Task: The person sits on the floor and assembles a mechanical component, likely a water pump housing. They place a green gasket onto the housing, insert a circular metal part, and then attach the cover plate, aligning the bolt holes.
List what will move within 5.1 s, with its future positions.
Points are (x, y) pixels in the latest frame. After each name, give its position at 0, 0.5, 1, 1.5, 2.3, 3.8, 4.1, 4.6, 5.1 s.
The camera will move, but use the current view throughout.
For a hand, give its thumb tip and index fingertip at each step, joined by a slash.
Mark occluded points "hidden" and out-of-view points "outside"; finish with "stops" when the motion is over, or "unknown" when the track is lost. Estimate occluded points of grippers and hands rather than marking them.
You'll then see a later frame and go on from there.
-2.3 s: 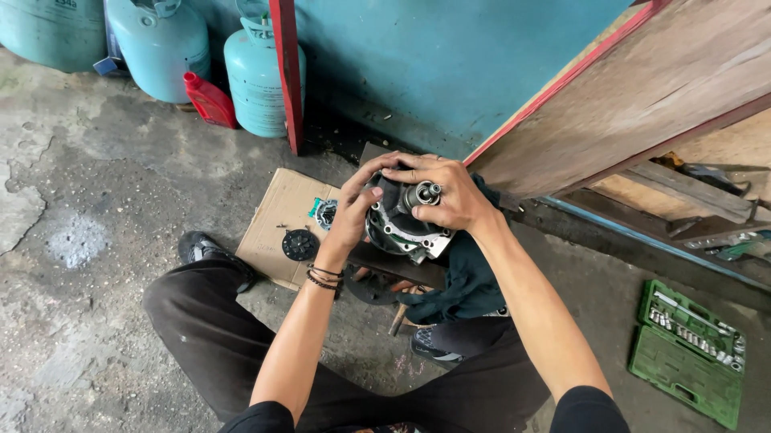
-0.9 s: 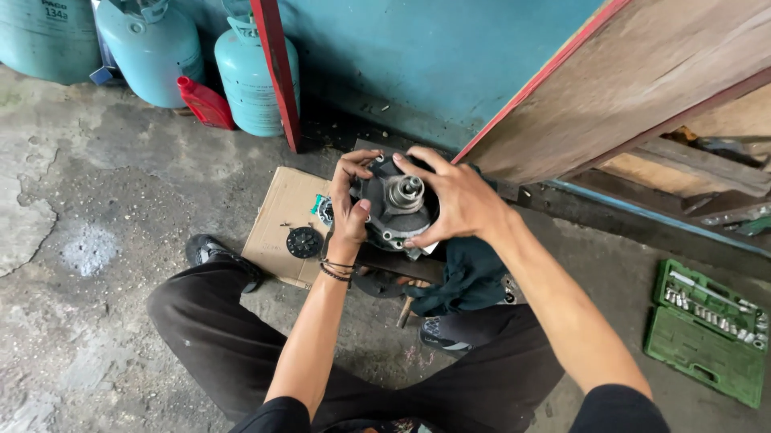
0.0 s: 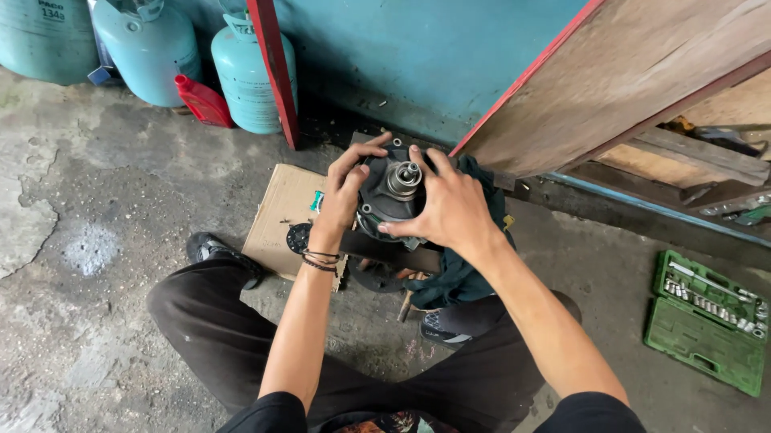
left hand: (367, 169)/(387, 153) (381, 158)/(396, 135) (387, 151)/(395, 133) (383, 144)/(400, 141) (383, 152)/(379, 168) (386, 153)/(377, 166) (391, 151)/(381, 162) (393, 155)/(382, 161) (389, 160)/(378, 140)
right hand: (389, 230)/(413, 149) (368, 224)/(436, 168) (379, 193)/(387, 179) (382, 173)/(397, 178) (375, 197)/(388, 140) (391, 178)/(392, 152) (390, 178)/(393, 153) (393, 182)/(394, 154) (388, 188)/(388, 154)

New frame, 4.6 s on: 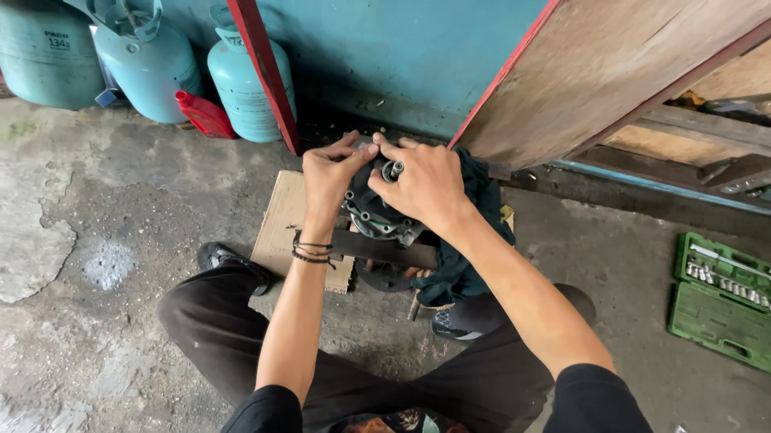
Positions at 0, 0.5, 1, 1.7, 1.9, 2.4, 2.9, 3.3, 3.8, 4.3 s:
metal pump housing with dark round cover plate and shaft: (384, 198) (380, 198) (375, 194) stops
left hand: (375, 148)/(367, 155) (373, 153)/(363, 134) (334, 203)/(351, 133) (375, 233)/(348, 155) (371, 229)/(346, 154) (366, 220)/(350, 157) (358, 214)/(344, 158) (344, 207)/(342, 157) stops
right hand: (377, 175)/(378, 146) (373, 181)/(372, 146) (372, 176)/(377, 141) (361, 185)/(368, 162) (366, 180)/(373, 163) (370, 170)/(379, 161) (371, 166)/(379, 158) (366, 167)/(378, 158) (362, 174)/(379, 160) (368, 186)/(377, 164)

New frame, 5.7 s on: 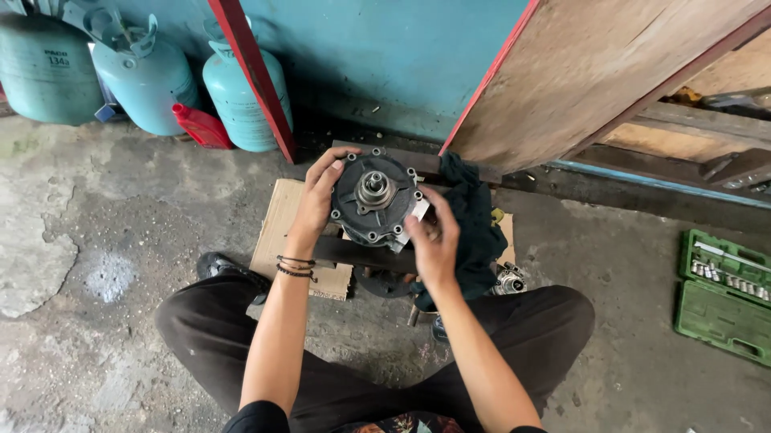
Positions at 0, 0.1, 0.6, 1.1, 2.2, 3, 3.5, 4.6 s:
left hand: (342, 168)/(361, 156) (343, 167)/(362, 156) (345, 172)/(368, 161) (367, 155)/(381, 159) (371, 157)/(375, 159) (376, 159)/(376, 155) (373, 155)/(374, 152) (383, 154)/(386, 153)
right hand: (399, 217)/(414, 189) (387, 230)/(416, 190) (381, 240)/(417, 195) (380, 241)/(418, 196) (377, 238)/(414, 193) (376, 239)/(412, 194) (379, 234)/(413, 186) (400, 218)/(414, 189)

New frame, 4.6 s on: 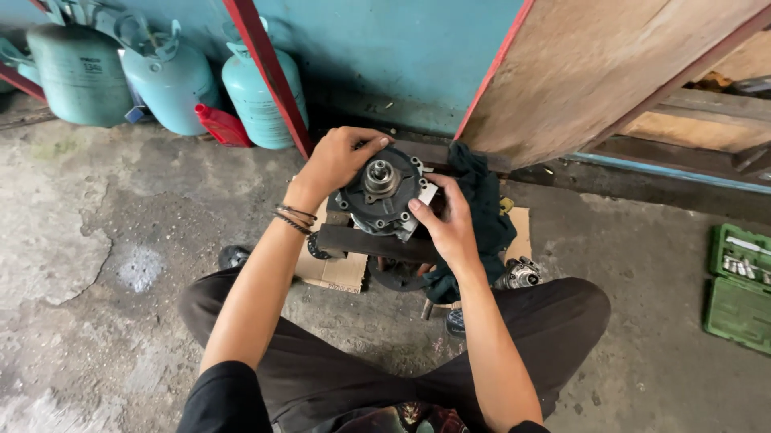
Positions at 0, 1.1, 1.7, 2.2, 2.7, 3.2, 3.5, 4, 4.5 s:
metal pump housing with dark round cover plate and shaft: (381, 192) (391, 181) (401, 186) (404, 181) (396, 180) (385, 175) (381, 175) (380, 181) (393, 179)
left hand: (386, 143)/(389, 142) (355, 142)/(362, 143) (370, 195)/(356, 174) (377, 190)/(363, 167) (375, 197)/(358, 158) (390, 222)/(351, 152) (393, 222)/(353, 153) (335, 152)/(339, 133) (386, 149)/(396, 135)
right hand: (403, 206)/(418, 178) (427, 167)/(433, 149) (432, 152)/(429, 133) (436, 152)/(425, 126) (434, 148)/(423, 126) (380, 177)/(386, 155) (379, 175)/(387, 155) stops

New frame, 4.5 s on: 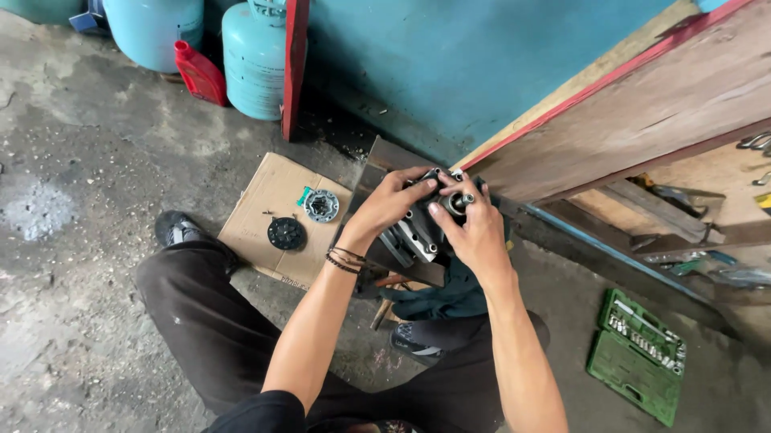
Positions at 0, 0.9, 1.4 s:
left hand: (431, 186)/(437, 173) (425, 193)/(432, 174) (430, 240)/(421, 187)

